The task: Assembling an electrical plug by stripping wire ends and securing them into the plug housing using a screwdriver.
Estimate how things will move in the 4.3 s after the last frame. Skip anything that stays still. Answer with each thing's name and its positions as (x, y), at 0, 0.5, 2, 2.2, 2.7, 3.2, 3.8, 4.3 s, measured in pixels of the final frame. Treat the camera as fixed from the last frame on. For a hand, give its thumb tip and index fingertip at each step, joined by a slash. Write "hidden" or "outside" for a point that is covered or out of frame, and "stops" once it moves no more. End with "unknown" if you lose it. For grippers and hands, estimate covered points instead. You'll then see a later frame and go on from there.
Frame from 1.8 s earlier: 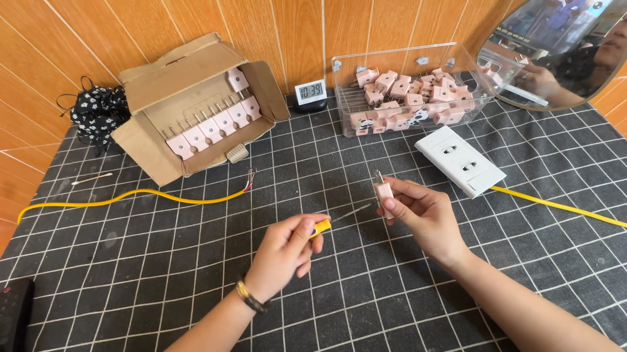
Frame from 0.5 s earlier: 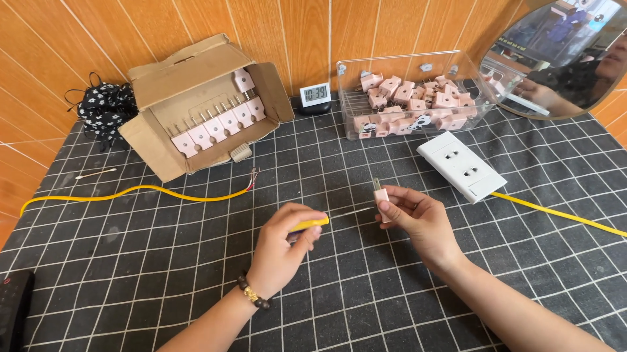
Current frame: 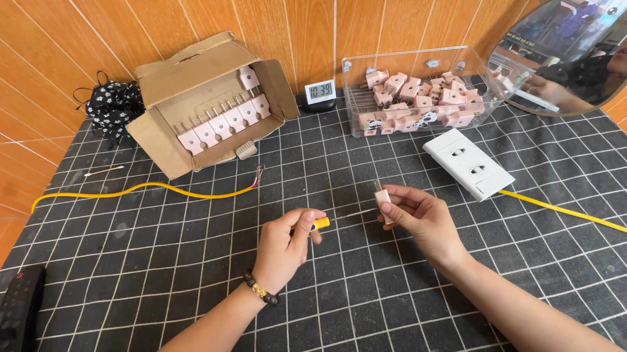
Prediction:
yellow-handled screwdriver: (322, 222) (324, 226) (385, 261) (397, 274) (402, 306) (407, 317) (406, 307) (337, 231)
pink plug housing half: (382, 207) (384, 206) (386, 198) (383, 199) (385, 196) (380, 193) (376, 194) (381, 192)
pink plug housing half: (387, 203) (389, 201) (392, 194) (389, 194) (391, 192) (388, 191) (384, 193) (393, 189)
left hand: (310, 214)/(325, 217) (310, 216)/(328, 224) (365, 283)/(382, 263) (371, 293)/(395, 276) (387, 320)/(409, 298) (393, 330)/(417, 309) (391, 323)/(413, 302) (338, 239)/(336, 224)
right hand: (383, 207)/(379, 188) (385, 205)/(383, 188) (386, 194)/(399, 180) (383, 196)/(394, 182) (384, 194)/(397, 181) (376, 199)/(390, 183) (372, 203)/(385, 184) (396, 195)/(378, 177)

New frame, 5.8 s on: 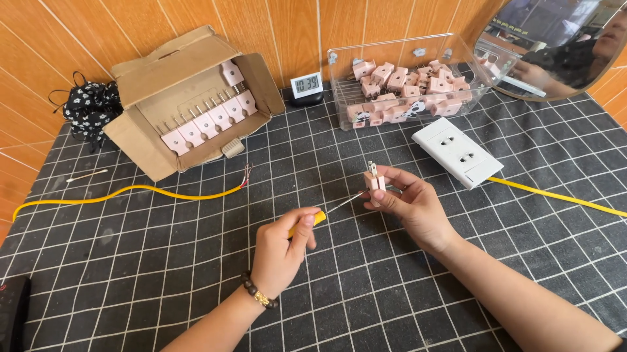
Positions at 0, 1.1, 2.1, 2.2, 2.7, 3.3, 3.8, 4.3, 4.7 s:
pink plug housing half: (371, 186) (371, 194) (371, 196) (371, 196) (378, 195) (346, 202) (346, 202) (347, 224) (349, 227)
pink plug housing half: (381, 184) (382, 191) (382, 192) (381, 192) (393, 190) (389, 189) (388, 166) stops
right hand: (376, 196)/(373, 169) (375, 199)/(370, 179) (372, 200)/(369, 180) (372, 201)/(367, 186) (387, 184)/(376, 185) (379, 195)/(373, 185) (398, 178)/(412, 148) (358, 242)/(357, 232) (356, 241)/(342, 225)

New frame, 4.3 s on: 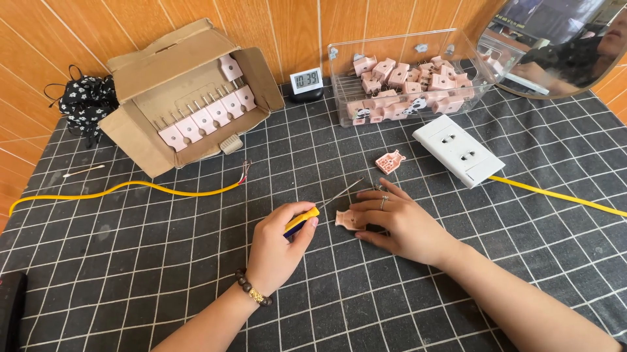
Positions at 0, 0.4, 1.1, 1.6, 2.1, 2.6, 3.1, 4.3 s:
pink plug housing half: (348, 220) (349, 224) (408, 166) (413, 167) stops
right hand: (358, 238)/(358, 229) (356, 238)/(343, 221) (408, 176)/(412, 168) (384, 201)/(385, 186) (381, 198)/(380, 188) (373, 206)/(375, 202) (383, 188)/(377, 183) (384, 192)/(379, 185)

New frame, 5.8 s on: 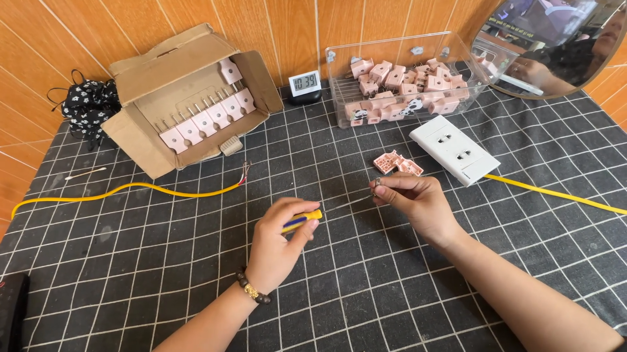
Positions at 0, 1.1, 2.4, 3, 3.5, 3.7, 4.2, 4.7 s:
metal plug prong: (375, 190) (370, 204) stops
metal plug prong: hidden hidden (388, 178) (384, 188) (380, 192) stops
left hand: (315, 222)/(318, 208) (295, 207)/(303, 200) (306, 212)/(309, 202) (311, 219)/(318, 208) stops
right hand: (378, 191)/(372, 184) (372, 211)/(371, 203) (394, 179)/(386, 170) (389, 191)/(382, 184) (385, 195)/(378, 192) stops

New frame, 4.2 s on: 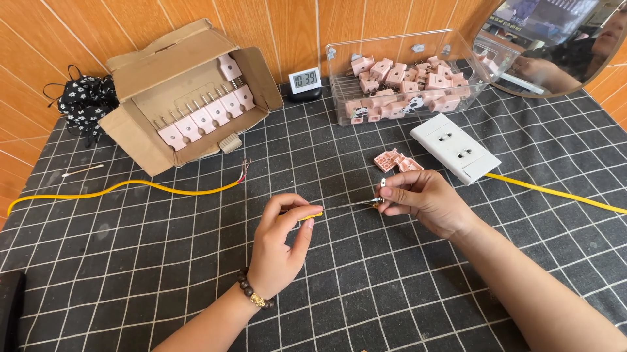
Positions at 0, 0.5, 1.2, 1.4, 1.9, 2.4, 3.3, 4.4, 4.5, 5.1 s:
yellow-handled screwdriver: (316, 213) (316, 212) (317, 221) (319, 213) (317, 221) (319, 216) (301, 210) stops
metal plug prong: (382, 190) (381, 192) (379, 192) (379, 191) (379, 191) (379, 191) (373, 195) (352, 238) (353, 237) (358, 234)
yellow cable with stripped wires: (128, 182) (128, 182) (128, 182) (128, 182) (128, 182) (128, 182) (128, 182) (169, 242) (171, 243) (165, 241)
left hand: (308, 220)/(320, 209) (308, 219)/(321, 209) (306, 211)/(320, 219) (315, 218)/(321, 211) (304, 211)/(320, 218) (321, 219)/(322, 208) (296, 207)/(294, 200) (336, 238)/(338, 229) stops
right hand: (386, 194)/(380, 189) (384, 196)/(380, 191) (380, 196)/(378, 192) (380, 195)/(379, 192) (380, 196)/(379, 193) (379, 194)/(377, 189) (372, 198)/(372, 194) (356, 242)/(353, 236) (353, 237)/(352, 225) (364, 217)/(355, 211)

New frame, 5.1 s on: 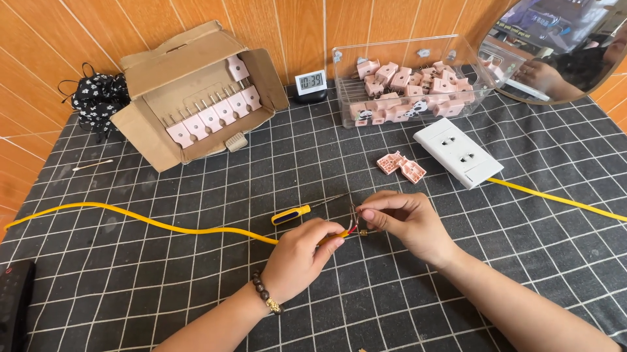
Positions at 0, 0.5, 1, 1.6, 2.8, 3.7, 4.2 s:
metal plug prong: (361, 233) (361, 233) hidden hidden (353, 227) (361, 212) (363, 214)
yellow cable with stripped wires: (176, 229) (174, 225) (174, 220) (178, 219) (182, 223) (189, 220) (184, 224)
left hand: (340, 240)/(343, 232) (334, 235)/(337, 226) (334, 236)/(337, 228) (331, 233)/(337, 225) (331, 230)/(335, 221) (340, 241)/(344, 232) (343, 247)/(347, 238)
right hand: (366, 217)/(358, 211) (367, 215)/(363, 219) (368, 233)/(367, 235) (363, 237)/(359, 240) (360, 231)/(358, 226) (365, 214)/(357, 209) (367, 217)/(358, 213)

